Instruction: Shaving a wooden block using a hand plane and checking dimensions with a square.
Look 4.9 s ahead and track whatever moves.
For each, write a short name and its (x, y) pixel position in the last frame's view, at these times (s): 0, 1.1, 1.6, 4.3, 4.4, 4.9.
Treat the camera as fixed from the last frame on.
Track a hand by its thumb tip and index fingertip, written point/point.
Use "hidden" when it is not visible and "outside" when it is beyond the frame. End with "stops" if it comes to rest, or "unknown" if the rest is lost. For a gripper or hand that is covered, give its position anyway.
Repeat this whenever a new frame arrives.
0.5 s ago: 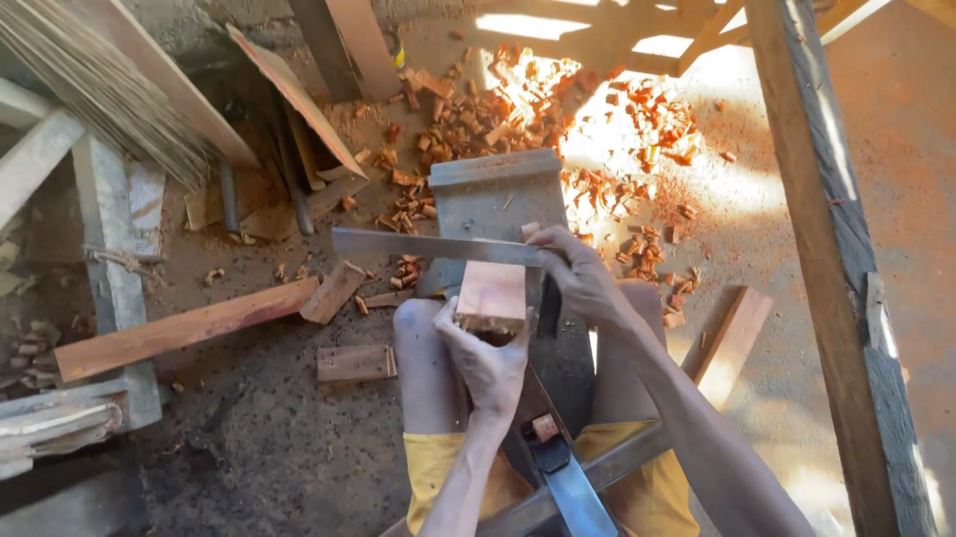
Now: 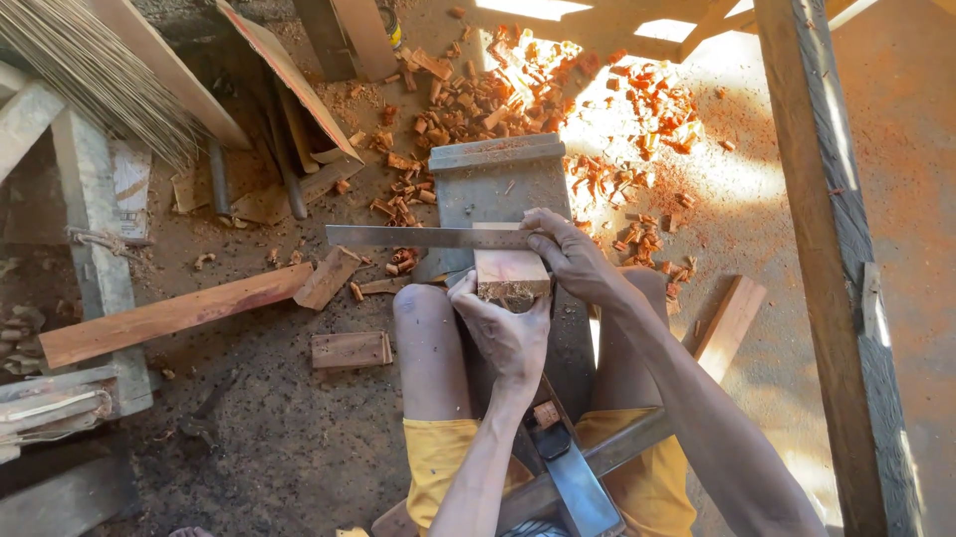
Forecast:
short reddish wooden block: (508, 265) (504, 272) (506, 285) (496, 190) stops
metal try square: (466, 239) (548, 346) (553, 327) stops
wooden hand plane with crossbar handle: (553, 439) (553, 439) (548, 449) (622, 373) (604, 329) (474, 136)
left hand: (550, 282)/(479, 275) (550, 278)/(473, 274) (548, 304)/(461, 275) (481, 162)/(446, 129) (459, 136)/(422, 111) (512, 208)/(480, 148)
right hand: (530, 242)/(526, 233) (555, 394)/(573, 394) (587, 461)/(550, 422) (640, 443)/(642, 393) (608, 404)/(619, 342) (484, 195)/(492, 139)

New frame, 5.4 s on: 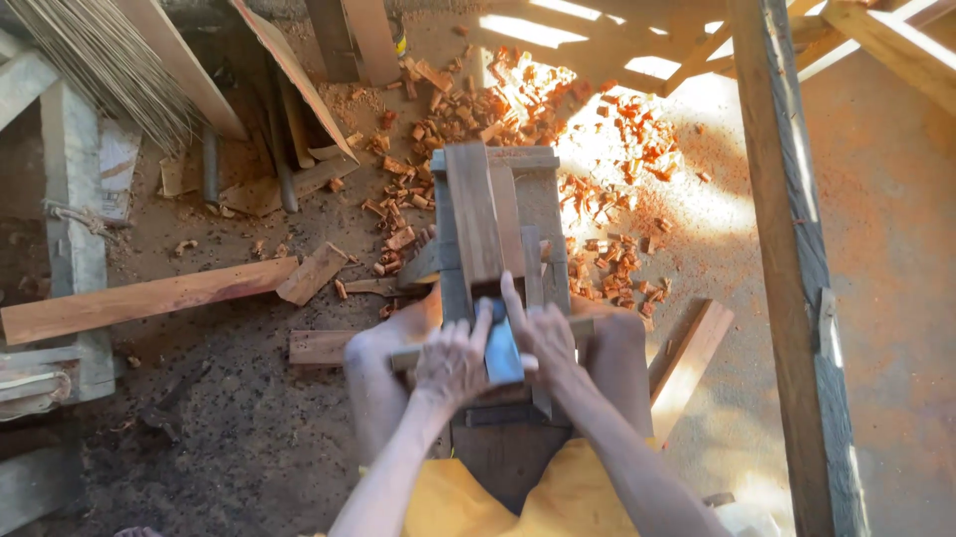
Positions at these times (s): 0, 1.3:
wooden hand plane with crossbar handle: (484, 283) (477, 166)
left hand: (530, 350)/(479, 288) (521, 250)/(476, 196)
right hand: (515, 326)/(511, 262) (506, 240)/(507, 163)

